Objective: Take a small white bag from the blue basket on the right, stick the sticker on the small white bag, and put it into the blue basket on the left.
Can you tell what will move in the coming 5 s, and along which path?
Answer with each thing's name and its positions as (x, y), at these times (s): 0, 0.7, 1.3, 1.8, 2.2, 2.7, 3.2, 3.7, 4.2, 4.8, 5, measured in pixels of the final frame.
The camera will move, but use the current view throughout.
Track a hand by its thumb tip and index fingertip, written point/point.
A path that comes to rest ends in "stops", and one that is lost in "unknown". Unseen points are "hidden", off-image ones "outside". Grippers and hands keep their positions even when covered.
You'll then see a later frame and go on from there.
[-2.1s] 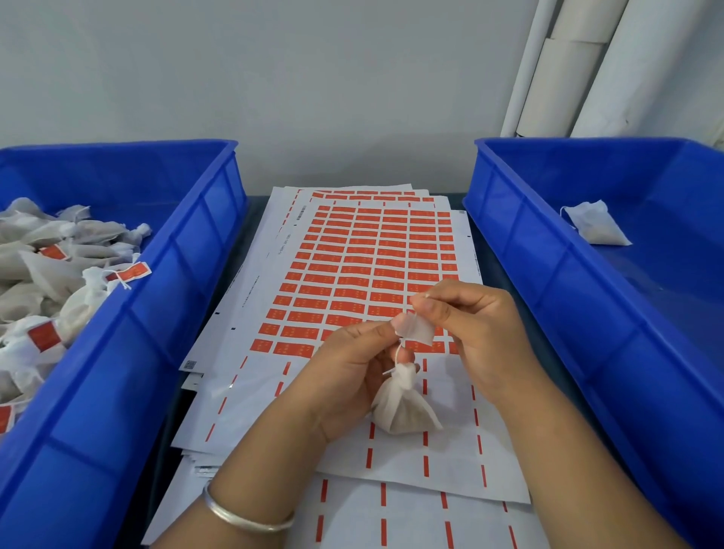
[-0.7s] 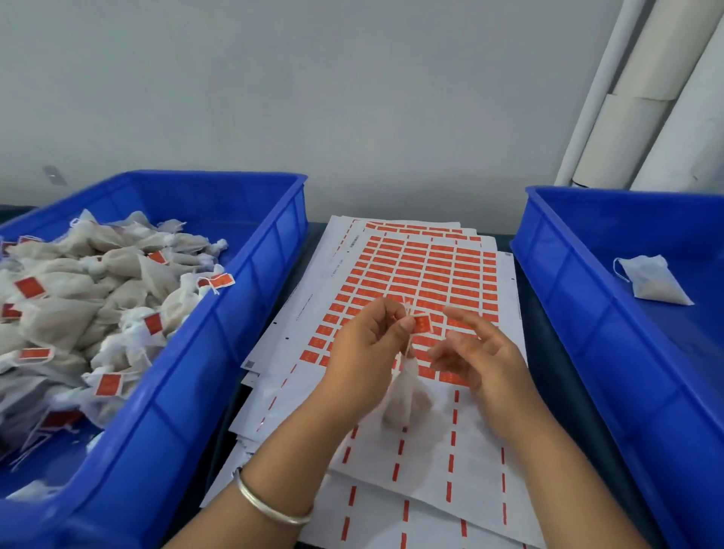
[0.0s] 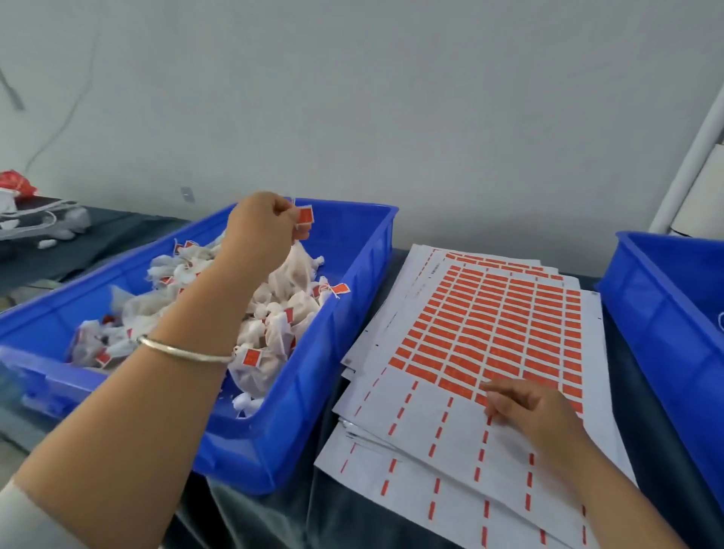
small white drawstring bag: (293, 272) (289, 289) stops
small white drawstring bag: hidden hidden outside outside outside (676, 354) (541, 402) (494, 401) (520, 390) (519, 372) (514, 387)
red sticker with white border: (303, 215) (308, 274) stops
left hand: (288, 206)/(299, 215) (471, 321)/(497, 325) (584, 463)/(553, 397) (585, 465)/(552, 398) (586, 462)/(551, 398) (623, 371)/(599, 323) (502, 350)/(512, 359) (460, 323)/(460, 328) (451, 328)/(449, 331) (507, 377)/(513, 380) (507, 371)/(518, 373)
right hand: (484, 394)/(479, 390) (492, 365)/(482, 373) outside outside outside (641, 307)/(659, 308) (515, 361)/(510, 338) (483, 365)/(474, 370) (505, 372)/(492, 369) (488, 367)/(503, 355) (481, 378)/(478, 365)

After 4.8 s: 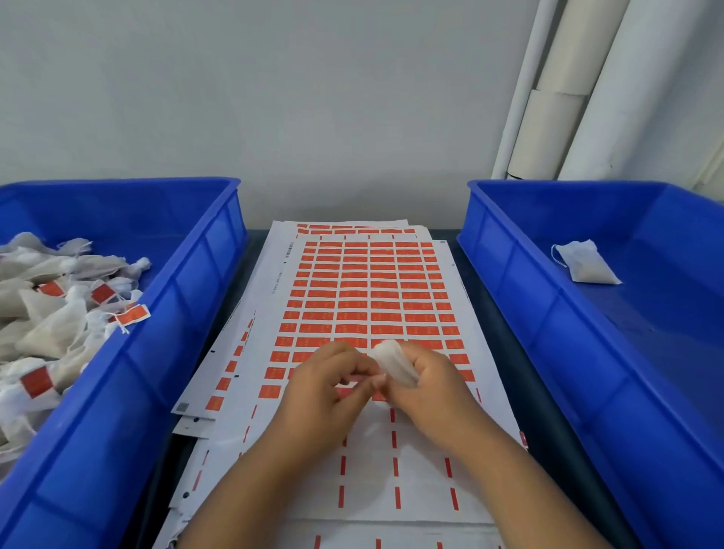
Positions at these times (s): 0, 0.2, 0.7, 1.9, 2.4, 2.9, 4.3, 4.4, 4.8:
small white drawstring bag: (395, 363) (391, 384) (387, 371) (396, 368) (394, 382) (397, 379) (465, 391) (486, 387) (472, 435)
left hand: (383, 373)/(387, 381) (381, 366)/(391, 369) (362, 349)/(372, 347) (368, 346)/(371, 349) (368, 353)/(366, 348) (359, 353)/(362, 361) (359, 347)/(357, 341) (367, 355)/(364, 342) (411, 408)/(375, 353)
right hand: (362, 366)/(375, 346) (354, 383)/(348, 370) (357, 366)/(371, 361) (370, 350)/(394, 335) (377, 365)/(376, 343) (375, 353)/(383, 331) (456, 322)/(445, 336) (487, 321)/(476, 331) (410, 362)/(414, 372)

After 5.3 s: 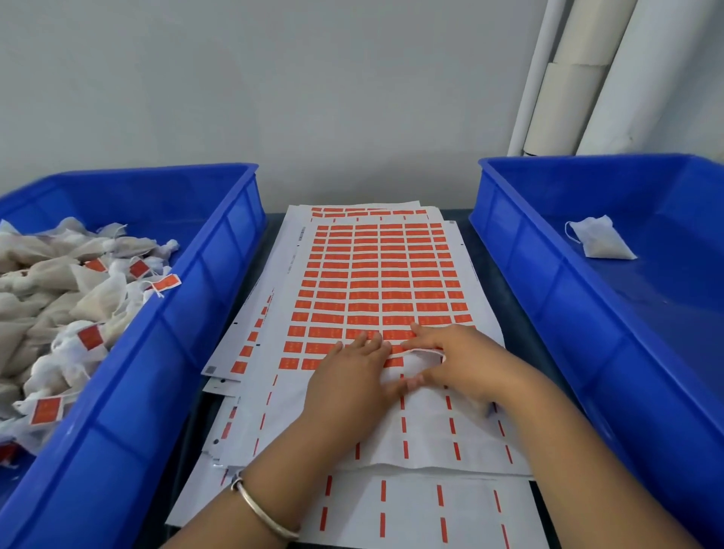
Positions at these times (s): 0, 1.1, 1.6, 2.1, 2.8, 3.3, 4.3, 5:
small white drawstring bag: (480, 404) (477, 408) (478, 409) (480, 409) (446, 364) (364, 383) (362, 387) (366, 392)
red sticker with white border: hidden (400, 358) (395, 364) (394, 361) (363, 337) (364, 320) (379, 324) (384, 325)
left hand: (420, 373)/(390, 330) (400, 354)/(398, 346) (409, 357)/(404, 357) (392, 350)/(396, 354) (354, 319)/(358, 328) (337, 303)/(365, 310) (355, 309)/(369, 321) (368, 319)/(383, 332)
right hand: (404, 373)/(395, 334) (407, 366)/(402, 340) (402, 365)/(398, 348) (404, 368)/(396, 348) (419, 300)/(401, 312) (363, 322)/(363, 320) (381, 307)/(380, 300) (385, 302)/(387, 307)

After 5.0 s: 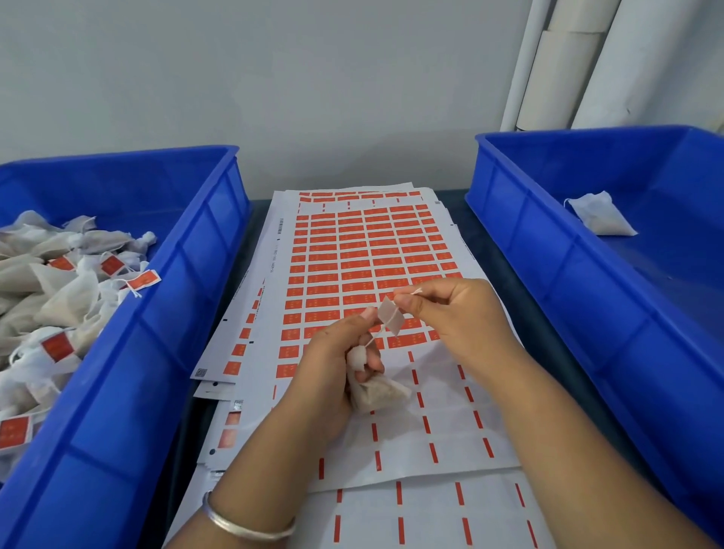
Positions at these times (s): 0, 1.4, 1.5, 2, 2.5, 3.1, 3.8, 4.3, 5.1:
small white drawstring bag: (374, 388) (375, 393) (373, 389) (375, 383) (362, 363) (60, 193) hidden hidden hidden
red sticker with white border: (390, 316) (396, 332) (390, 329) (386, 305) (397, 303) (63, 167) hidden hidden hidden
left hand: (372, 310)/(389, 323) (387, 320)/(397, 332) (380, 315)/(392, 322) (374, 303)/(386, 314) (375, 344)/(377, 356) outside/(6, 171) (110, 192)/(120, 184) (470, 420)/(450, 358) (484, 412)/(452, 343)
right hand: (390, 291)/(393, 297) (384, 292)/(389, 289) (375, 303)/(381, 274) (387, 296)/(403, 267) (396, 287)/(407, 263) (377, 321)/(382, 304) (356, 363)/(351, 357) (691, 232)/(660, 247) outside

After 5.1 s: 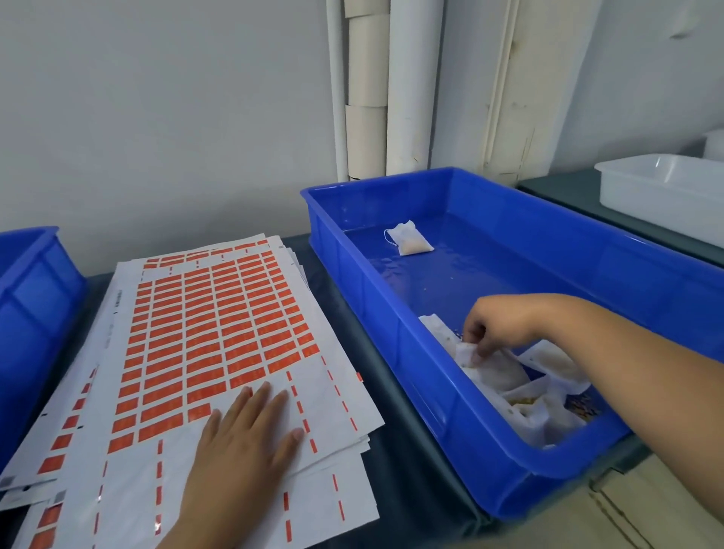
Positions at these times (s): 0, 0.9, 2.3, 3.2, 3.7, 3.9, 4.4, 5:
small white drawstring bag: (493, 367) (411, 238) (209, 401) (237, 359) (221, 356) (208, 386) (212, 377) (221, 366)
left hand: (304, 422)/(284, 371) (299, 409)/(283, 372) (185, 348)/(184, 331) (157, 346)/(142, 337) (217, 359)/(209, 348) (209, 358)/(203, 348) (206, 357)/(203, 349) (220, 367)/(193, 331)
right hand: (469, 361)/(477, 358) (402, 203)/(415, 204) (199, 371)/(187, 373) (223, 336)/(218, 343) (217, 350)/(215, 361) (204, 400)/(197, 403) (197, 379)/(206, 371) (211, 358)/(211, 359)

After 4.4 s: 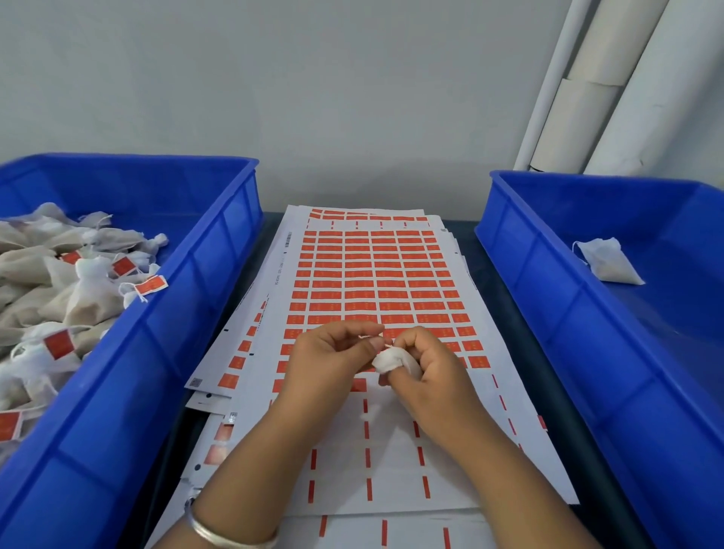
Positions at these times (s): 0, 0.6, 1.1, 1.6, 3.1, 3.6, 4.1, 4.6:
small white drawstring bag: (397, 363) (408, 354) (401, 392) (407, 376) (414, 412) (408, 417) (403, 418) (402, 418)
red sticker with white border: hidden hidden hidden hidden (354, 383) (354, 383) (366, 373) (364, 374)
left hand: (381, 334)/(384, 325) (391, 348)/(375, 301) (391, 337)/(380, 304) (413, 354)/(406, 343) (377, 394)/(350, 337) (376, 400)/(351, 348) (372, 381)/(372, 361) (366, 379)/(365, 369)
right hand: (371, 355)/(384, 351) (388, 337)/(388, 339) (385, 356)/(373, 353) (399, 337)/(386, 336) (402, 337)/(380, 352) (399, 340)/(377, 360) (391, 345)/(371, 370) (391, 347)/(370, 373)

